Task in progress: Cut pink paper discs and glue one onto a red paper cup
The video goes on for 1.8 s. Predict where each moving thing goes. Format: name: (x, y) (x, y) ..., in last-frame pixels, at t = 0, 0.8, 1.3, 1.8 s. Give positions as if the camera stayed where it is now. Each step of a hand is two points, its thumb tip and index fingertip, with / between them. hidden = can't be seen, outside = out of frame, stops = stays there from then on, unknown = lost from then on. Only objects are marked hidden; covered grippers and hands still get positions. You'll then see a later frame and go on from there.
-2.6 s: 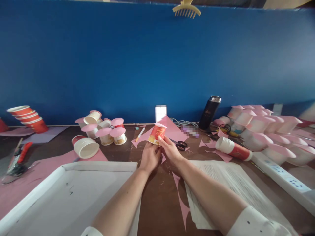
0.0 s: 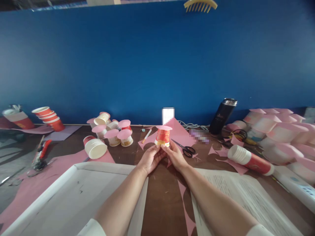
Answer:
red paper cup with pink disc: (163, 136) (166, 135) (159, 139) (158, 141)
left hand: (160, 145)/(163, 144) (162, 145)/(163, 146) (163, 147)/(157, 141) (161, 147)/(153, 138)
right hand: (163, 146)/(162, 141) (165, 145)/(169, 137) (161, 150)/(164, 138) (162, 152)/(162, 141)

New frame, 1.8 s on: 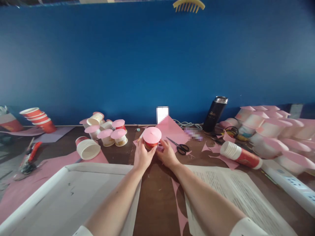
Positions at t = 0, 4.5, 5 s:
red paper cup with pink disc: (152, 139) (105, 147) (105, 147)
right hand: (156, 150)/(156, 140) (156, 151)/(153, 151) (165, 142)/(162, 138)

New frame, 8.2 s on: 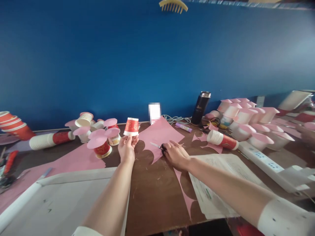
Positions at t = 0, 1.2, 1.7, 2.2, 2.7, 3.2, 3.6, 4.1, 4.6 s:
red paper cup: (131, 127) (138, 132) (135, 134) (139, 131) (143, 127) (159, 136) (160, 139) (158, 148) (158, 148)
black-handled scissors: (161, 147) (163, 137) (160, 138) (159, 141) (170, 135) (173, 133) (170, 136) (166, 143) (166, 144)
pink paper sheet with curved cutouts: (159, 136) (153, 149) (152, 147) (150, 146) (166, 136) stops
left hand: (132, 135)/(128, 136) (139, 140)/(138, 141) (137, 141)/(136, 142) unknown
right hand: (165, 150)/(163, 148) (161, 139)/(160, 139) (163, 141)/(161, 138) (161, 146)/(160, 143) (166, 136)/(167, 136) (166, 136)/(165, 131) (164, 142)/(164, 133) (160, 151)/(159, 140) (161, 153)/(159, 141)

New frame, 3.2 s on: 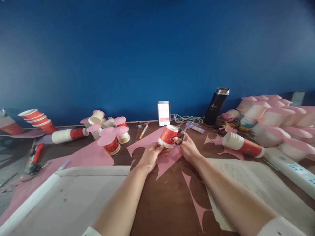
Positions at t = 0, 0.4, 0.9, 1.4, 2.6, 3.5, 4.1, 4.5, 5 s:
red paper cup: (168, 136) (168, 141) (166, 149) stops
black-handled scissors: (183, 134) (180, 139) (174, 147) (175, 148) (191, 136) (191, 139) (196, 140) stops
white pen: (144, 131) (144, 131) (144, 131) (144, 131) (144, 131) (144, 131) (144, 131) (146, 129) (177, 135)
orange pen cap: (141, 136) (141, 136) (141, 136) (141, 136) (141, 136) (141, 136) (148, 138) (154, 139) (165, 141)
left hand: (167, 145)/(166, 145) (154, 149)/(154, 149) (153, 143)/(154, 139) (151, 141)/(154, 138) (169, 150)/(169, 143) (167, 149)/(169, 143) (144, 130)/(145, 127) (144, 136)/(143, 136) (163, 143)/(164, 140)
right hand: (175, 137)/(175, 132) (172, 144)/(172, 134) (168, 153)/(168, 141) (169, 155)/(167, 143) (190, 138)/(193, 138) (191, 141)/(190, 140) (181, 141)/(180, 142) (181, 139)/(180, 139) (181, 137)/(177, 134)

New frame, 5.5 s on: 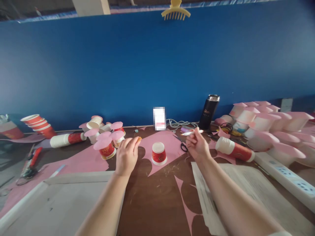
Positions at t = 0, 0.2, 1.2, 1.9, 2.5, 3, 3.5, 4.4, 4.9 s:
white pen: (192, 132) (180, 140) (171, 154) (171, 155) (173, 152) (174, 150) (175, 148) (170, 146) (168, 145)
left hand: (139, 144)/(141, 138) (141, 151)/(141, 152) (159, 154)/(163, 145) stops
right hand: (195, 126)/(189, 131) (182, 134)/(178, 139) (169, 150)/(170, 154) (169, 153)/(169, 155) (170, 151)/(171, 153) (172, 148)/(173, 152) (172, 146)/(174, 150) (167, 142)/(171, 148) (164, 144)/(164, 143)

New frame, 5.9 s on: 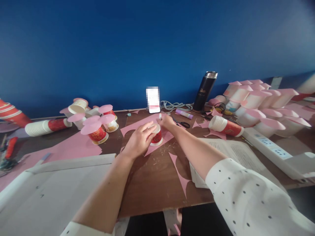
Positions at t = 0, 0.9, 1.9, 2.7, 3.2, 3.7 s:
white pen: (160, 119) (156, 117) (145, 120) (159, 117) (171, 113) (164, 154)
right hand: (156, 119)/(159, 123) (152, 118)/(153, 123) (148, 126)/(148, 127) unknown

